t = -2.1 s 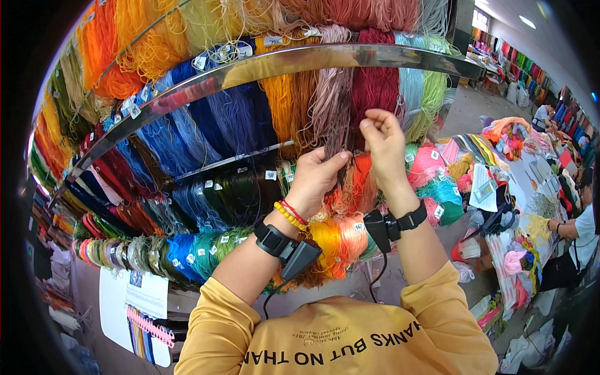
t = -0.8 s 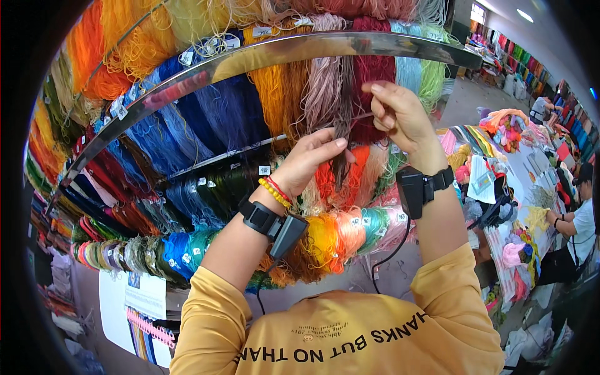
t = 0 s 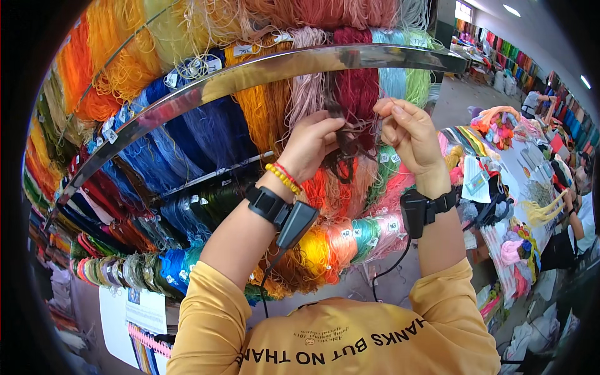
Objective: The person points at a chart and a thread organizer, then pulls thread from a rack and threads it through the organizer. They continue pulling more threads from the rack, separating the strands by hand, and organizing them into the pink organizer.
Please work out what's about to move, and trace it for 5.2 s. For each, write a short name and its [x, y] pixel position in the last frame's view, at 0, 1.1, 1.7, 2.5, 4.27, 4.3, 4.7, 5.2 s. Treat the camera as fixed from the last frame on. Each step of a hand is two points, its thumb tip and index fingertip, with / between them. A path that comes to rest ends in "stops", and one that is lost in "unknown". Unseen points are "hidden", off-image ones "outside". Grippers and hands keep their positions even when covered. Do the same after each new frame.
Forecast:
brown thread bundle: [341, 139] [322, 147] [307, 145] [370, 140] [464, 304] [469, 317] [513, 294] [556, 304]
left hand: [339, 119]/[346, 120] [327, 126]/[325, 131] [308, 154]/[315, 158] [331, 195]/[333, 194] [322, 61]/[322, 30] [322, 61]/[322, 30] [329, 59]/[331, 28] [325, 55]/[327, 28]
right hand: [396, 107]/[381, 111] [396, 133]/[390, 135] [337, 123]/[332, 119] [378, 123]/[373, 135] outside outside [527, 352]/[527, 337] unknown

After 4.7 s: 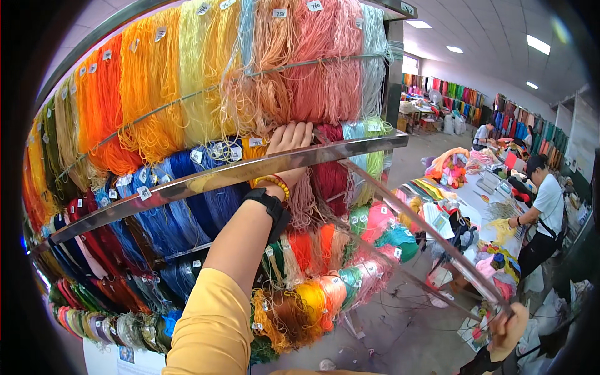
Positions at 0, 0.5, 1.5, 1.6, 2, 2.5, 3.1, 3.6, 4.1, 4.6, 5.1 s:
brown thread bundle: [483, 284] [537, 278] [527, 270] [525, 270] [525, 268] [519, 268] [504, 257] [472, 245] [452, 248] [420, 262] [368, 323]
small white number label: hidden [543, 290] [528, 285] [528, 285] [527, 278] [524, 278] hidden hidden [455, 263] [428, 281] [386, 342]
left hand: [308, 148]/[310, 123] [306, 145]/[308, 123] [363, 238]/[360, 227] [375, 263]/[372, 258] [391, 331]/[392, 327] [370, 353]/[370, 348] [337, 244]/[341, 245] [336, 360]/[337, 358] outside outside outside/[302, 367]
right hand: [519, 314]/[513, 306] [565, 281]/[565, 273] [548, 262]/[544, 257] [547, 263]/[544, 258] [544, 255]/[540, 252] [540, 255]/[536, 253] [524, 243]/[519, 241] [492, 226]/[487, 227] [465, 230]/[460, 232] [429, 246]/[425, 251] [380, 307]/[367, 311]

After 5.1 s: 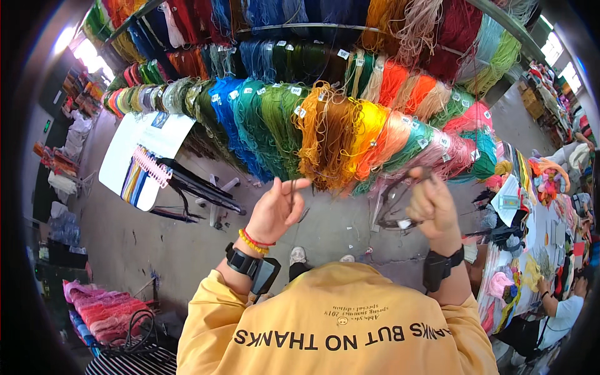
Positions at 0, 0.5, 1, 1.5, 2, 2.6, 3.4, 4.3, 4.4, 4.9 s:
brown thread bundle: [408, 186] [310, 174] [306, 168] [262, 108] [254, 145] [328, 174] [296, 157] [277, 145] [273, 140] [231, 140]
small white number label: [404, 224] [352, 211] [302, 198] [262, 163] [282, 187] hidden hidden [299, 172] [300, 177] [356, 167]
left hand: [278, 178]/[309, 184] [282, 158]/[314, 157] [232, 121]/[247, 124] [218, 68]/[241, 64] [135, 40]/[147, 31] unknown
right hand: [431, 179]/[417, 171] [299, 175]/[296, 169] [322, 153]/[323, 160] [255, 113]/[256, 104] [271, 145]/[270, 153] [326, 155]/[311, 157] [295, 145]/[291, 142] [298, 178]/[303, 178] [299, 181]/[303, 182] [356, 170]/[358, 170]

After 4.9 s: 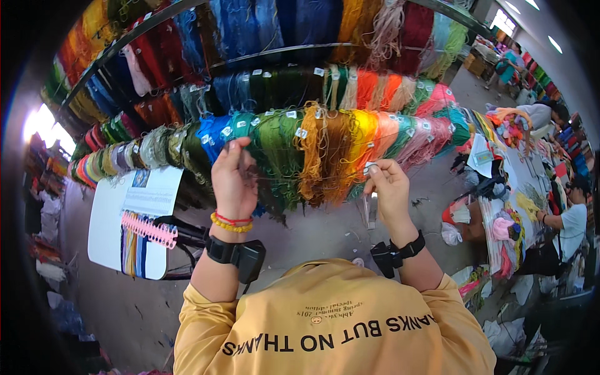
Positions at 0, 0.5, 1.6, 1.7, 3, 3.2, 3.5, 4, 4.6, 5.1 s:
brown thread bundle: [249, 173] [197, 194] [276, 193] [265, 187] hidden hidden [204, 242] [321, 88] [331, 80] [341, 80]
small white number label: [369, 167] [417, 153] [381, 164] [389, 163] hidden hidden [454, 4] [449, 9] stops
left hand: [233, 141]/[247, 140] [164, 164]/[173, 160] [277, 195]/[285, 197] [267, 192]/[277, 193] unknown
right hand: [371, 169]/[372, 169] [423, 157]/[421, 154] [391, 172]/[394, 170] [396, 170]/[398, 168] [454, 13]/[453, 9] [449, 11]/[449, 8] [453, 9]/[452, 6] [446, 21]/[449, 6] [448, 18]/[451, 9] [456, 22]/[461, 6]

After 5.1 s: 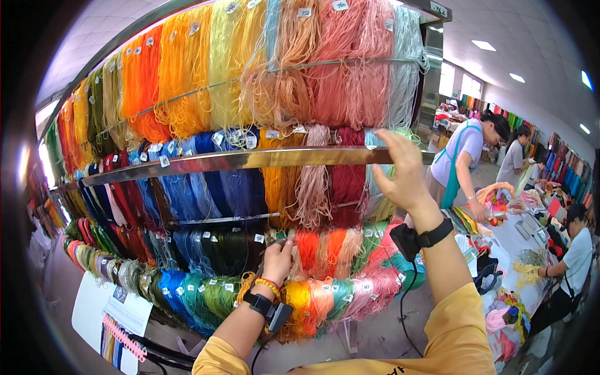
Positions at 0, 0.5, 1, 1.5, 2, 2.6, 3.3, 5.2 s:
brown thread bundle: [279, 244] [269, 291] [149, 369] [168, 349] [200, 343] [208, 348] [209, 342] [185, 336]
left hand: [289, 242]/[293, 242] [284, 292]/[293, 301] [93, 357]/[109, 368] [151, 333]/[158, 339] [176, 324]/[185, 331] [191, 331]/[201, 340] [200, 332]/[209, 340] [167, 329]/[190, 318]
right hand: [381, 162]/[383, 137] [332, 211]/[330, 206] [328, 181]/[332, 182] [338, 218]/[338, 218] [383, 348]/[377, 345] [330, 220]/[334, 221] [338, 297]/[338, 276] [198, 333]/[199, 329]

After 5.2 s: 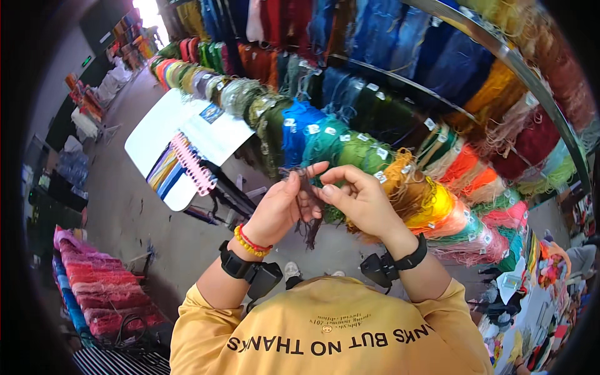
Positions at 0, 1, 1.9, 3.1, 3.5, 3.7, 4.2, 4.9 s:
brown thread bundle: [305, 187] [216, 159] [156, 125] [104, 196] [133, 209] [145, 210] [165, 222] [169, 201]
left hand: [291, 170]/[322, 167] [221, 150]/[237, 157] [137, 77]/[161, 67] unknown
right hand: [327, 190]/[327, 185] [242, 188]/[247, 194] [274, 212]/[268, 216] [249, 250]/[250, 247] [290, 229]/[300, 232] [313, 214]/[324, 227] [354, 223]/[359, 232] [402, 236]/[402, 246]

